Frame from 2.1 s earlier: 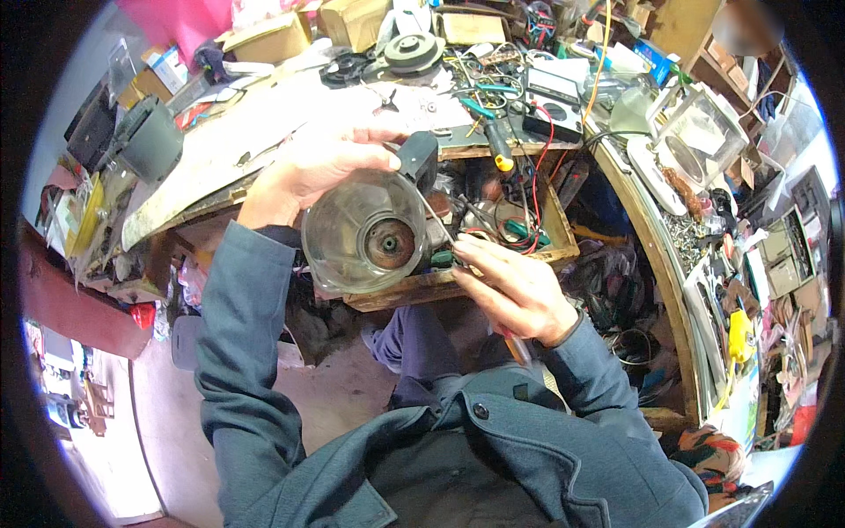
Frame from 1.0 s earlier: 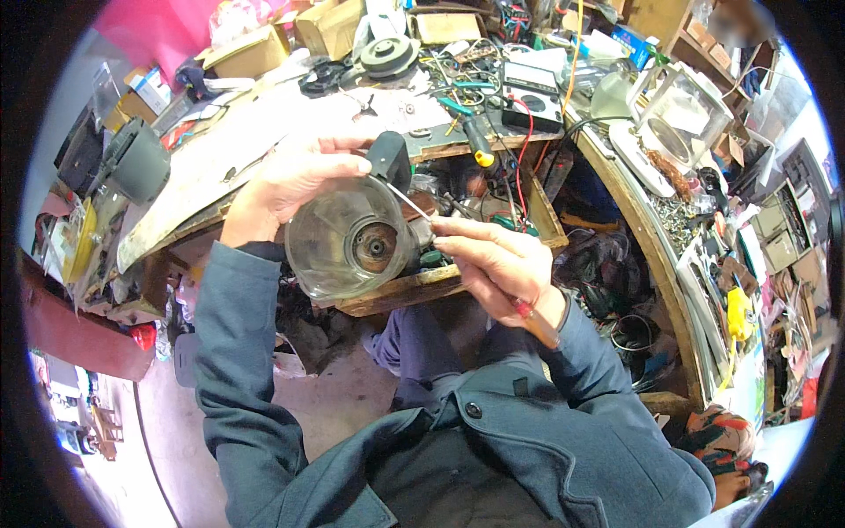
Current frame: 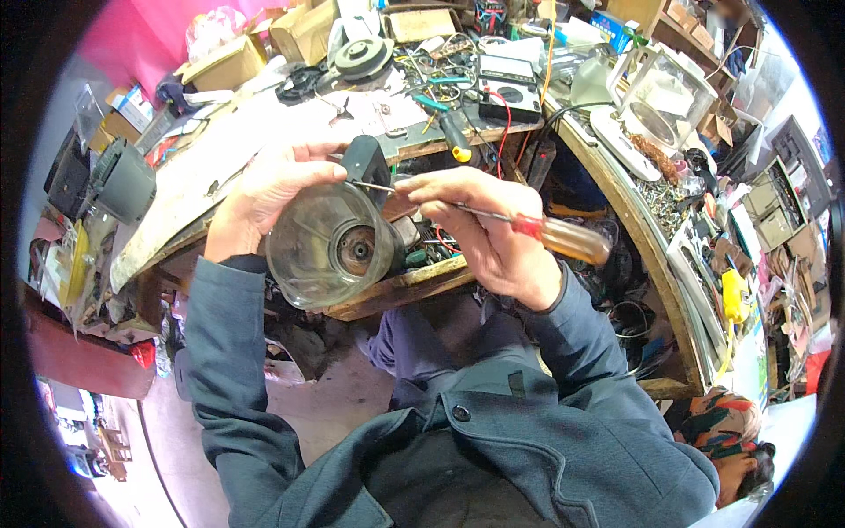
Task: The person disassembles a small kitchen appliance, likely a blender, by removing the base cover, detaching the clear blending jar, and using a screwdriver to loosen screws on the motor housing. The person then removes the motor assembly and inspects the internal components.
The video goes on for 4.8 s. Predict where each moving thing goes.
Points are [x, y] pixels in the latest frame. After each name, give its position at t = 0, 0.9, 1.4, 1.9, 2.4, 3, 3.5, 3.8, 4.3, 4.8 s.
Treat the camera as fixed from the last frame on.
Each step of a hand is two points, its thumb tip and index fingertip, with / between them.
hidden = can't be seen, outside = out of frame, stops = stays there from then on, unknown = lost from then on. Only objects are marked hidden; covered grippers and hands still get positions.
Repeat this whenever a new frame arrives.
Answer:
long screwdriver with amber and red handle: [502, 218] [280, 99] [360, 136] [477, 109] [472, 116] [519, 223] stops
black plastic handle cover half: [375, 169] [380, 196] [391, 182] [404, 165] [436, 209] [436, 209] [436, 209] [433, 208] [429, 205] [462, 184]
black plastic handle cover half: [355, 158] hidden hidden [339, 149] [360, 151] [307, 127] [264, 115] [274, 123] [272, 138] [272, 138]
left hand: [341, 174]/[354, 144] [302, 169]/[311, 147] [324, 172]/[334, 160] [329, 168]/[352, 141] [347, 172]/[360, 137] [256, 120]/[275, 111] [208, 131]/[221, 124] [233, 135]/[233, 131] [324, 212]/[313, 178] [383, 288]/[367, 278]
right hand: [427, 209]/[419, 193] [298, 158]/[304, 139] [354, 181]/[351, 164] [433, 159]/[429, 149] [464, 148]/[461, 147] [448, 231]/[452, 223] [449, 237]/[452, 231] [453, 228]/[450, 211] [451, 203]/[441, 188] [486, 179]/[497, 168]

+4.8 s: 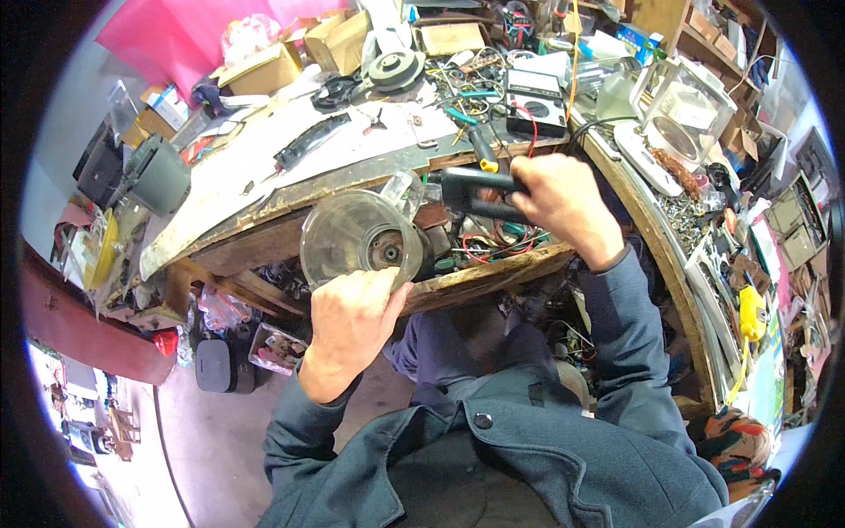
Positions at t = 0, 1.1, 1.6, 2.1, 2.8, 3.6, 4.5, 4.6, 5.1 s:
clear blender jar with black base: [372, 242] [362, 245] [358, 241] [347, 242] [344, 234] [357, 197] [355, 207] stops
black plastic handle cover half: [486, 194] [331, 126] [338, 122] stops
left hand: [408, 290]/[392, 279] [399, 281]/[380, 284] [340, 284]/[338, 277] [289, 273]/[286, 263] [290, 271]/[284, 253] [342, 222]/[344, 203] [307, 184]/[329, 176] [301, 186]/[324, 178] [291, 189]/[321, 180]
right hand: [510, 190]/[521, 179] [359, 121]/[359, 139] [388, 202]/[380, 193] [373, 223]/[368, 205] [349, 215]/[363, 223] [373, 140]/[365, 148] [431, 225]/[434, 197] [427, 251]/[436, 200] [420, 291]/[431, 200]

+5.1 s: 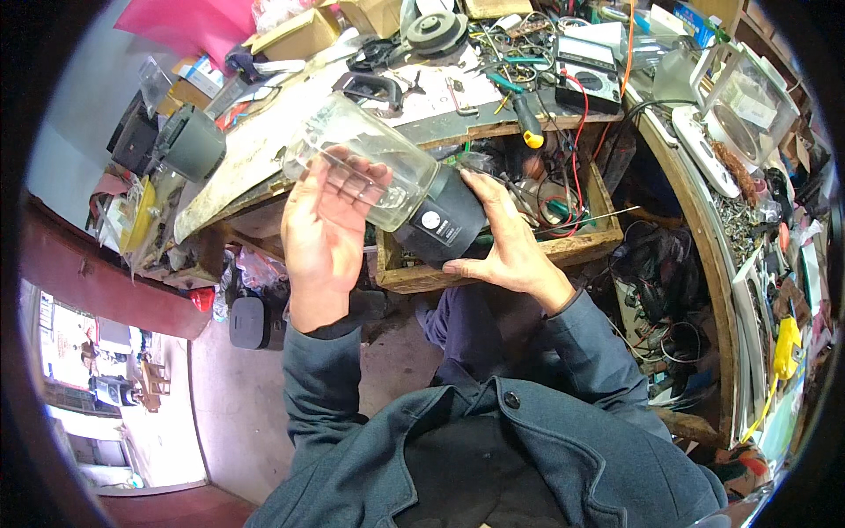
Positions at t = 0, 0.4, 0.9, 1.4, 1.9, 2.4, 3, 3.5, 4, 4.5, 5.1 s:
clear blender jar with black base: [387, 177] [391, 180] [393, 178] [478, 257] [484, 268] [478, 245] [465, 209] [413, 185] [396, 180] [392, 180] [381, 190]
left hand: [313, 160]/[345, 150] [310, 152]/[323, 198] [355, 231]/[364, 280] [464, 378]/[454, 372] [469, 393]/[463, 375] [461, 367]/[456, 356] [442, 318]/[435, 325] [331, 232]/[331, 236] [293, 189]/[307, 223] [293, 191]/[305, 221] [286, 209]/[299, 241]
right hand: [451, 269]/[468, 173] [450, 268]/[466, 178] [494, 195]/[492, 167] [507, 187]/[487, 190] [505, 199]/[491, 193] [501, 208]/[492, 191] [509, 191]/[491, 190] [506, 188]/[488, 194] [490, 197]/[480, 187] [474, 212]/[476, 181] [468, 235]/[475, 176]

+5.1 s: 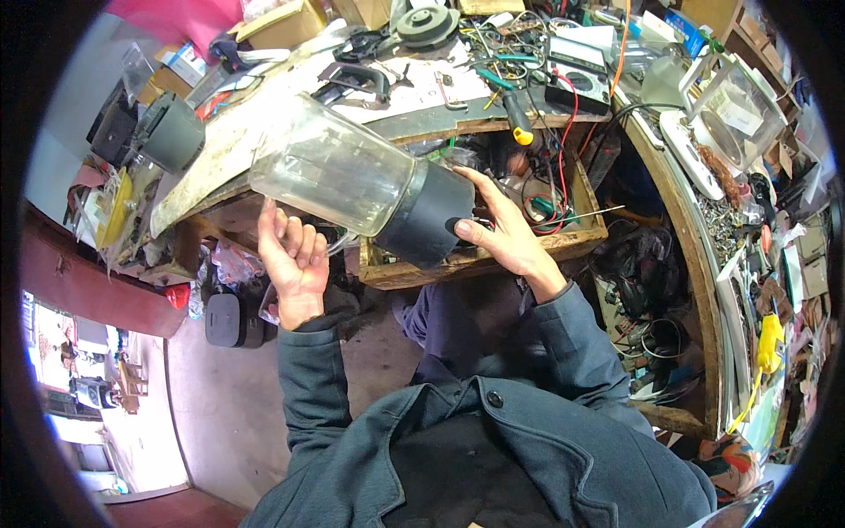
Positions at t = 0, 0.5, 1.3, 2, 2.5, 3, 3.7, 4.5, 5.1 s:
clear blender jar with black base: [362, 182] [348, 206] [337, 237] [316, 271] [324, 318] [325, 336] [310, 329] [335, 302] [342, 293]
left hand: [262, 202]/[276, 236] [243, 241]/[273, 271] [254, 304]/[255, 248] [251, 314]/[294, 279] [306, 349]/[322, 322] unknown
right hand: [451, 229]/[458, 170] [468, 204]/[451, 180] [421, 243]/[416, 200] [374, 321]/[361, 278] [372, 326]/[364, 294] [381, 333]/[366, 300] [377, 342]/[360, 297] [399, 324]/[388, 275] [386, 305]/[388, 246]

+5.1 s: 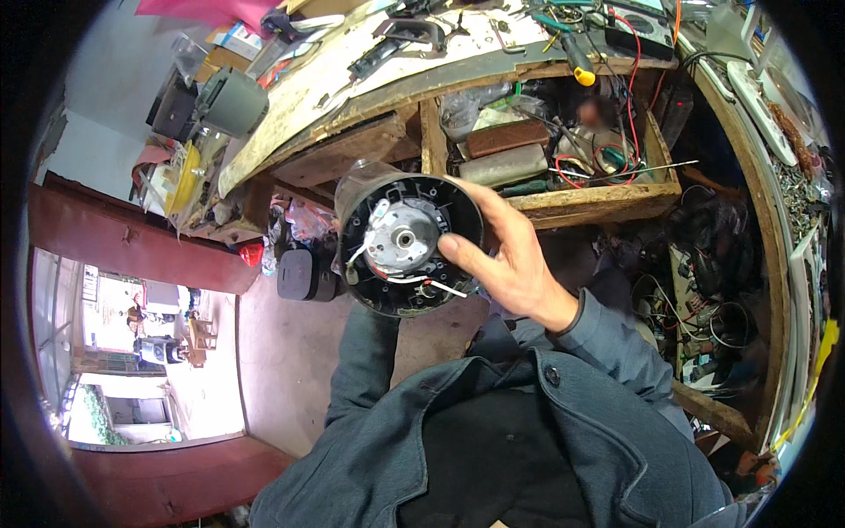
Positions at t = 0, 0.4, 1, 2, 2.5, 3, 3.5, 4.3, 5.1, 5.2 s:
clear blender jar with black base: [404, 238] [410, 229] [409, 220] [408, 217] [389, 196] [390, 190] [404, 174] [416, 182] [420, 189] [422, 187]
left hand: [335, 215]/[394, 184] [324, 211]/[388, 176] [324, 202]/[384, 171] [332, 195]/[386, 171] [335, 196]/[384, 177] [341, 199]/[386, 182] [334, 200]/[383, 188] [327, 203]/[385, 201] [327, 212]/[380, 216] [325, 214]/[382, 219]
right hand: [442, 246]/[448, 187] [404, 189]/[413, 171] [409, 174]/[415, 162] [409, 164]/[406, 150] [398, 174]/[405, 110] [412, 240]/[415, 207] [429, 207]/[434, 191] [444, 163]/[446, 112] [479, 161]/[464, 114] [478, 164]/[467, 112]

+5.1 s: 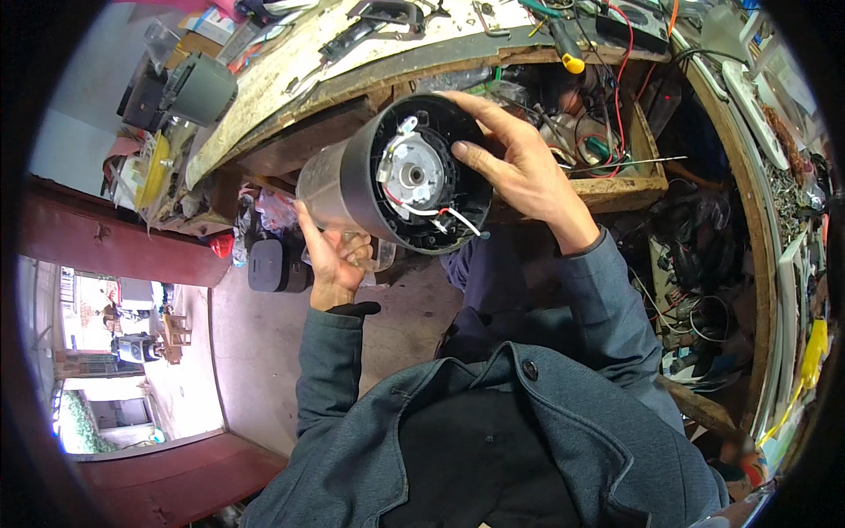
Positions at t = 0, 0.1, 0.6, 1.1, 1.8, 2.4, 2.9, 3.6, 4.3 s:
clear blender jar with black base: [392, 178] [394, 176] [390, 164] [367, 154] [374, 176] [413, 142] [439, 139] [486, 147] [491, 157]
left hand: [294, 203]/[350, 206] [292, 205]/[352, 209] [293, 205]/[355, 206] [303, 202]/[357, 197] [306, 193]/[353, 178] [310, 133]/[378, 127] [352, 122]/[400, 119] [397, 125]/[398, 148] [428, 197]/[416, 199]
right hand: [456, 148]/[442, 98] [455, 152]/[445, 97] [441, 140]/[445, 79] [403, 135]/[415, 89] [403, 157]/[412, 104] [460, 124]/[488, 64] [488, 132]/[509, 74] [537, 157]/[571, 102] [569, 150]/[576, 112]

